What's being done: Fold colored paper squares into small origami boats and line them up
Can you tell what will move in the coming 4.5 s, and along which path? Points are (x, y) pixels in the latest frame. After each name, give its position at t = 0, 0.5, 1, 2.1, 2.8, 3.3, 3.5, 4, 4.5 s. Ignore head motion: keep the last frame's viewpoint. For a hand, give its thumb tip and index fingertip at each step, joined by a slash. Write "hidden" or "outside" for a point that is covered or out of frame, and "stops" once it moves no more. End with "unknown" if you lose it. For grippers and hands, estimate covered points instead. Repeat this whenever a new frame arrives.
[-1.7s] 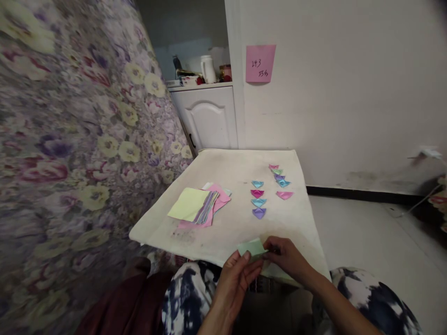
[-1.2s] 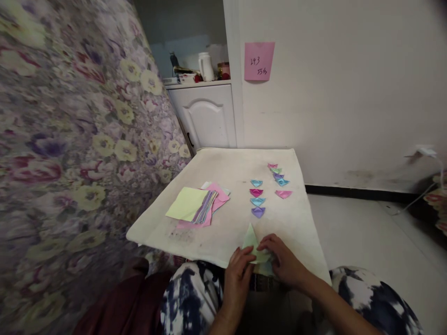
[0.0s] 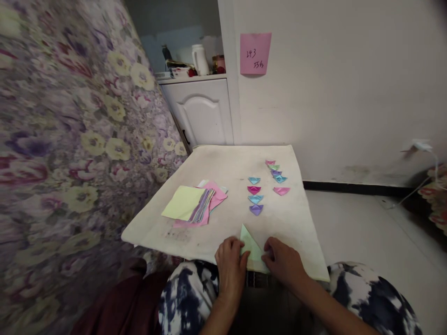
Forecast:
light green origami paper: (251, 250) (250, 249) (247, 246) (235, 263) (231, 263) (235, 264) stops
left hand: (245, 252)/(245, 245) (244, 254)/(241, 248) (247, 253)/(244, 260) (248, 268)/(247, 257) (245, 267)/(244, 257) (248, 270)/(245, 273) (249, 270)/(248, 269) (251, 271)/(252, 266) (251, 269)/(251, 264)
right hand: (268, 257)/(267, 251) (268, 256)/(263, 247) (259, 250)/(257, 245) (263, 262)/(253, 262) (264, 267)/(249, 266) (260, 270)/(243, 271) (262, 271)/(243, 270) (259, 270)/(245, 271) (260, 270)/(246, 273)

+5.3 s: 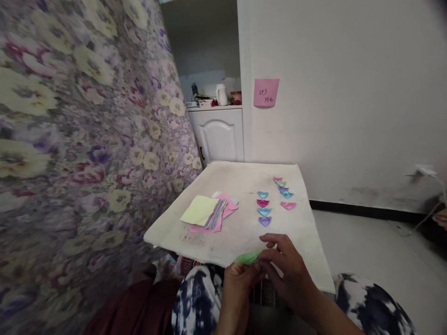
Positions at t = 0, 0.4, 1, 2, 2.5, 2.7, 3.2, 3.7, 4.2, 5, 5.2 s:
light green origami paper: (250, 257) (254, 258) (257, 257) (263, 266) (267, 285) (268, 293) (270, 278) (267, 276) (267, 270) (263, 259) (263, 257)
left hand: (264, 263)/(264, 258) (263, 263)/(262, 257) (263, 264)/(261, 258) (257, 272)/(261, 251) (268, 280)/(269, 277) (266, 284)/(269, 291) (264, 281)/(267, 282) (261, 281)/(258, 278) (261, 273)/(257, 269) (260, 263)/(253, 262) (262, 263)/(249, 241)
right hand: (270, 260)/(260, 260) (270, 261)/(263, 257) (272, 261)/(264, 255) (274, 268)/(273, 267) (275, 276)/(269, 280) (280, 282)/(270, 284) (288, 278)/(277, 277) (282, 281)/(282, 277) (281, 279)/(274, 271) (277, 268)/(279, 263) (275, 266)/(271, 239)

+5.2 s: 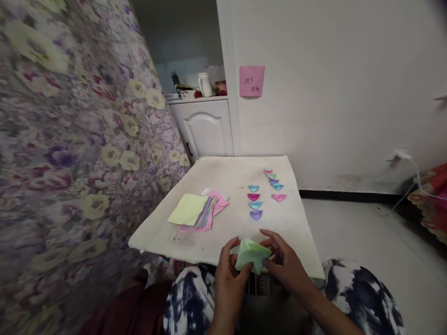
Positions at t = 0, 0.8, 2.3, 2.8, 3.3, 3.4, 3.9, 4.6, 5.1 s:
light green origami paper: (253, 255) (254, 261) (259, 265) (261, 264) (258, 262) (258, 261) (260, 270) (252, 258) (249, 258)
left hand: (252, 262)/(238, 239) (251, 257)/(250, 251) (262, 268)/(265, 264) (269, 284)/(266, 272) (264, 277)/(264, 274) (264, 277)/(263, 276) (259, 267)/(260, 266) (255, 263)/(253, 261) (256, 265)/(253, 258)
right hand: (265, 262)/(261, 235) (258, 257)/(261, 263) (258, 251)/(269, 261) (260, 246)/(270, 258) (258, 251)/(268, 259) (258, 250)/(267, 259) (257, 249)/(267, 258) (266, 255)/(264, 250) (265, 257)/(265, 260)

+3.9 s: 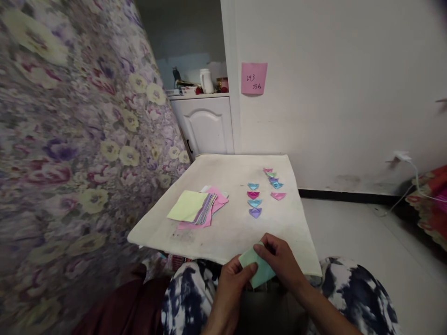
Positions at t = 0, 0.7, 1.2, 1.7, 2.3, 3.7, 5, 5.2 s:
light green origami paper: (258, 266) (250, 254) (248, 254) (249, 250) (245, 251) (247, 252) (260, 266) (264, 271)
left hand: (257, 263)/(258, 263) (253, 259)/(251, 257) (254, 261)/(251, 255) (254, 258)/(250, 247) (251, 257)/(248, 245) (249, 256)/(249, 245) (260, 266)/(259, 258) (264, 271)/(262, 265)
right hand: (256, 246)/(265, 255) (265, 251)/(262, 246) (263, 253)/(263, 256) (264, 254)/(262, 257) (263, 256)/(256, 252) (269, 269)/(253, 265) (253, 250)/(256, 257) (252, 256)/(254, 256)

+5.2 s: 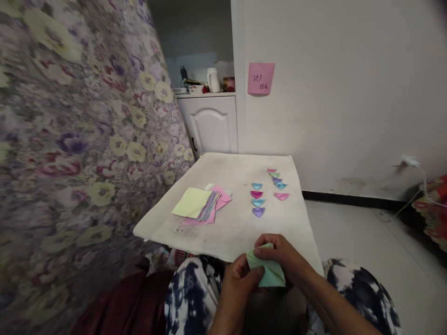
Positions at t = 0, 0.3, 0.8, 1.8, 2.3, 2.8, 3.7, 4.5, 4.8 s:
light green origami paper: (267, 268) (271, 279) (270, 275) (262, 267) (253, 262) (255, 263) (254, 257) (249, 257) (250, 258)
left hand: (267, 268)/(265, 262) (270, 274)/(266, 272) (271, 274)/(268, 270) (261, 263)/(256, 255) (257, 258)/(254, 254) (253, 257)/(254, 259) (258, 263)/(257, 264) stops
right hand: (255, 253)/(257, 253) (256, 256)/(254, 259) (257, 251)/(260, 256) (257, 254)/(256, 258) (261, 258)/(260, 259) (260, 264)/(266, 268) (266, 261)/(263, 254) (267, 260)/(260, 261) (267, 261)/(262, 263)

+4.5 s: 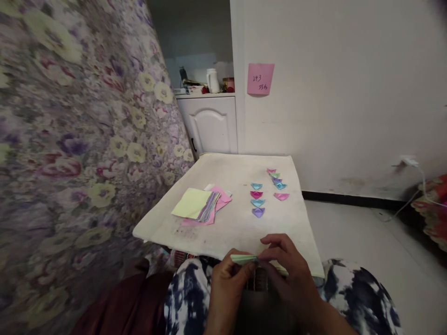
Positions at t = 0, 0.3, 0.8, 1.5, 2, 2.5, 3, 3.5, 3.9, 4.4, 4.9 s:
light green origami paper: (250, 258) (250, 258) (250, 259) (243, 258) (247, 260) (248, 264) (253, 273) (252, 275) (253, 271) (252, 257) (256, 261)
left hand: (257, 264)/(255, 264) (257, 264)/(255, 262) (254, 259)/(255, 262) (251, 262)/(254, 250) (244, 266)/(250, 245) (239, 252)/(251, 249) (248, 269)/(252, 260) (246, 275)/(256, 278) (243, 278)/(249, 287) (246, 265)/(250, 268) (251, 260)/(247, 242)
right hand: (268, 261)/(261, 261) (268, 262)/(262, 264) (266, 261)/(261, 262) (259, 264)/(246, 263) (261, 272)/(249, 271) (264, 271)/(251, 274) (267, 278)/(250, 283) (268, 282)/(247, 288) (272, 277)/(258, 286) (265, 265)/(267, 271) (258, 257)/(257, 252)

